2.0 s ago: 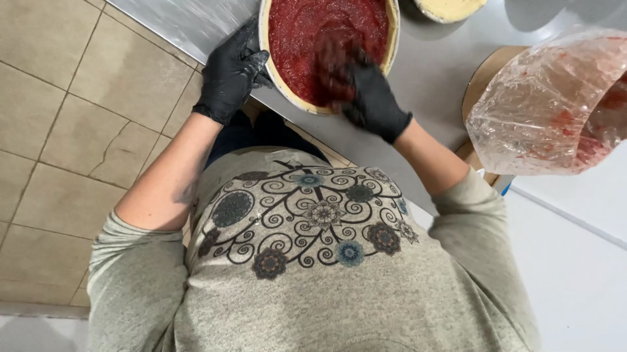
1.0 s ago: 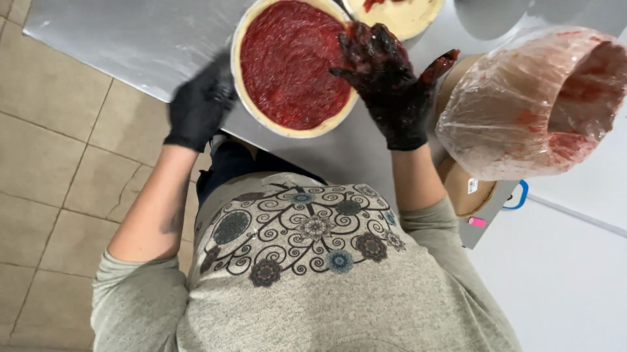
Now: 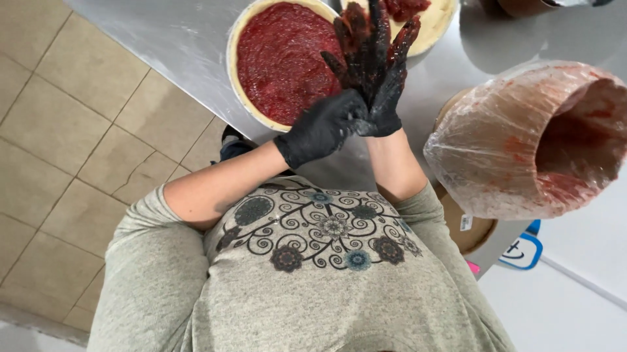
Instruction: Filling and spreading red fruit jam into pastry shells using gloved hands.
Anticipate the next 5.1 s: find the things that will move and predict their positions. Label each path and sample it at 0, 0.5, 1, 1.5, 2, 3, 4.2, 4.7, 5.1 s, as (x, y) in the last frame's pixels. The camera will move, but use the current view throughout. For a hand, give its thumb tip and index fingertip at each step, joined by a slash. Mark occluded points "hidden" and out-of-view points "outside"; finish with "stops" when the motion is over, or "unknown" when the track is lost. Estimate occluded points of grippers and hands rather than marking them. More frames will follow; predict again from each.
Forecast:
large pastry-lined pie tin with jam: hidden hidden (333, 19) (385, 45) outside stops
left hand: (360, 124)/(367, 113) (344, 133)/(345, 117) outside (284, 41)/(286, 6) (341, 8)/outside unknown
right hand: (408, 43)/(376, 8) (369, 48)/(358, 20) (424, 50)/(409, 27) (426, 72)/(415, 41) (471, 118)/(463, 81) (439, 157)/(423, 128) unknown

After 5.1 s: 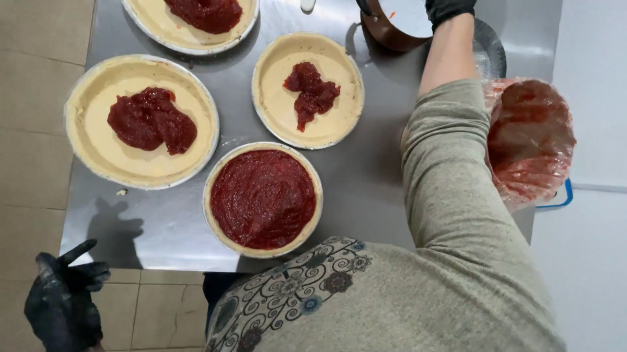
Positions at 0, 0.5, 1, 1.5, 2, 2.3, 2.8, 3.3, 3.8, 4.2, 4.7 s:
large pastry-lined pie tin with jam: (142, 121) (142, 121) (230, 180) (239, 177) (240, 180) (242, 181) (243, 177) stops
left hand: (44, 260)/(85, 255) (130, 231)/(157, 228) (220, 208)/(205, 194) (229, 207)/(215, 193) (230, 206)/(218, 192) (230, 207)/(217, 192) (231, 205)/(219, 191) (233, 206)/(224, 191) stops

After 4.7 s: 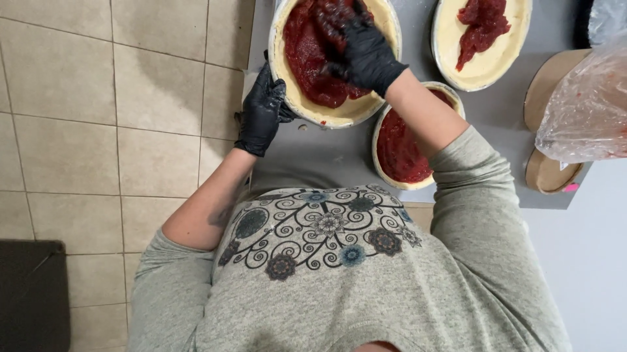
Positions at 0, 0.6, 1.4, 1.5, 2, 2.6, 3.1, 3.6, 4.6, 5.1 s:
large pastry-lined pie tin with jam: (335, 57) (330, 50) (341, 52) (342, 55) (342, 55) (362, 76) (362, 76) (362, 76) (369, 69) (370, 71)
left hand: (282, 84)/(274, 57) (279, 83)/(270, 56) (283, 69)/(273, 35) (277, 61)/(268, 25) (288, 95)/(280, 62) (316, 134)/(315, 104) (306, 137)/(322, 110) outside (309, 102)/(294, 70) (310, 105)/(300, 74)
right hand: (325, 69)/(319, 19) (335, 70)/(339, 21) (302, 102)/(313, 44) (317, 125)/(319, 67) (342, 105)/(338, 64) (375, 99)/(362, 74) (384, 95)/(370, 66) (367, 118)/(357, 91) (356, 149)/(339, 115) (345, 88)/(324, 61)

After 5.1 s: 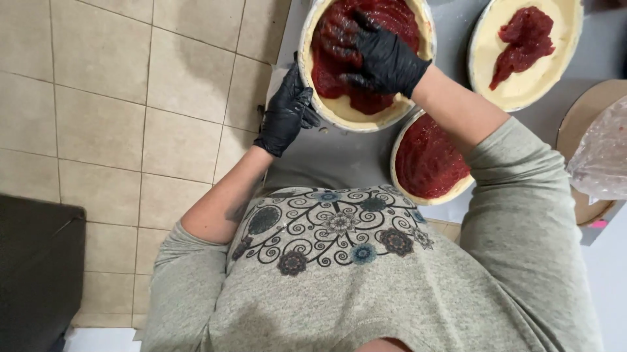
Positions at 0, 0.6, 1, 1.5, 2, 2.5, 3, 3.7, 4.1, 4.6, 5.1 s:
large pastry-lined pie tin with jam: (366, 56) (359, 53) (359, 53) (357, 52) (362, 52) (365, 51) (349, 40) (362, 49) (363, 56) (357, 53) (359, 45)
left hand: (310, 90)/(301, 60) (305, 89)/(299, 60) (305, 91)/(298, 62) (303, 89)/(296, 60) (304, 88)/(297, 58) (305, 88)/(296, 55) (284, 36)/outside (305, 80)/(294, 47) (300, 62)/(299, 29) (297, 59)/(296, 28) (297, 53)/(296, 23)
right hand: (344, 75)/(324, 46) (369, 49)/(375, 18) (332, 91)/(322, 65) (319, 93)/(309, 67) (337, 74)/(323, 39) (363, 52)/(371, 16) (369, 92)/(364, 72) (332, 100)/(333, 59) (342, 103)/(328, 62) (339, 61)/(330, 32) (355, 133)/(332, 84)

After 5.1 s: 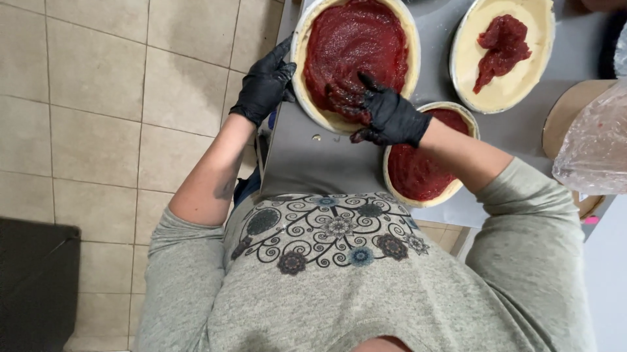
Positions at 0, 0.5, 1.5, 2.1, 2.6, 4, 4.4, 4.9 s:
large pastry-lined pie tin with jam: (356, 61) (356, 63) (354, 61) (353, 60) (352, 67) (358, 78) stops
left hand: (295, 66)/(294, 38) (296, 68)/(296, 39) (293, 70)/(292, 44) (302, 112)/(291, 74) (294, 61)/(289, 28) (297, 66)/(300, 50) (293, 81)/(293, 59) (297, 66)/(297, 42)
right hand: (350, 145)/(329, 96) (334, 91)/(313, 50) (316, 124)/(304, 81) (360, 92)/(362, 51) (357, 114)/(343, 86) (343, 78)/(339, 42) (374, 80)/(372, 53) (331, 148)/(317, 104)

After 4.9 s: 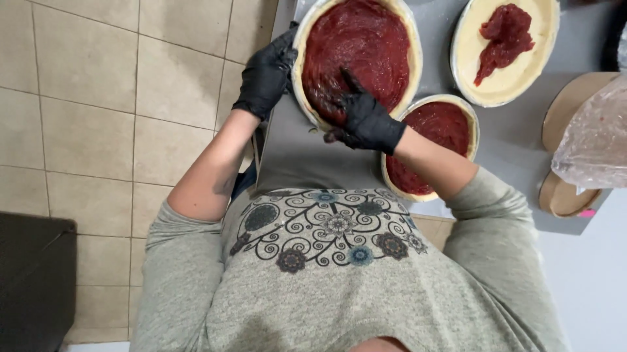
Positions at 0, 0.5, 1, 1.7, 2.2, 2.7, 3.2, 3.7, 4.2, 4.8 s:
large pastry-lined pie tin with jam: (357, 63) (353, 67) (355, 71) (350, 67) (352, 68) (355, 67) (350, 69) (353, 72) (356, 78) (355, 71)
left hand: (292, 53)/(293, 28) (292, 71)/(291, 48) (290, 67)/(290, 50) (287, 61)/(288, 42) (301, 4)/(300, 11) (287, 72)/(286, 52) (290, 54)/(290, 32) (293, 64)/(290, 47) (289, 70)/(290, 48) (298, 77)/(293, 51)
right hand: (327, 139)/(313, 94) (323, 101)/(314, 65) (346, 133)/(333, 92) (359, 146)/(336, 117) (347, 148)/(325, 115) (333, 63)/(334, 30) (341, 152)/(323, 123) (338, 130)/(329, 93) (359, 132)/(349, 104) (381, 126)/(368, 96)

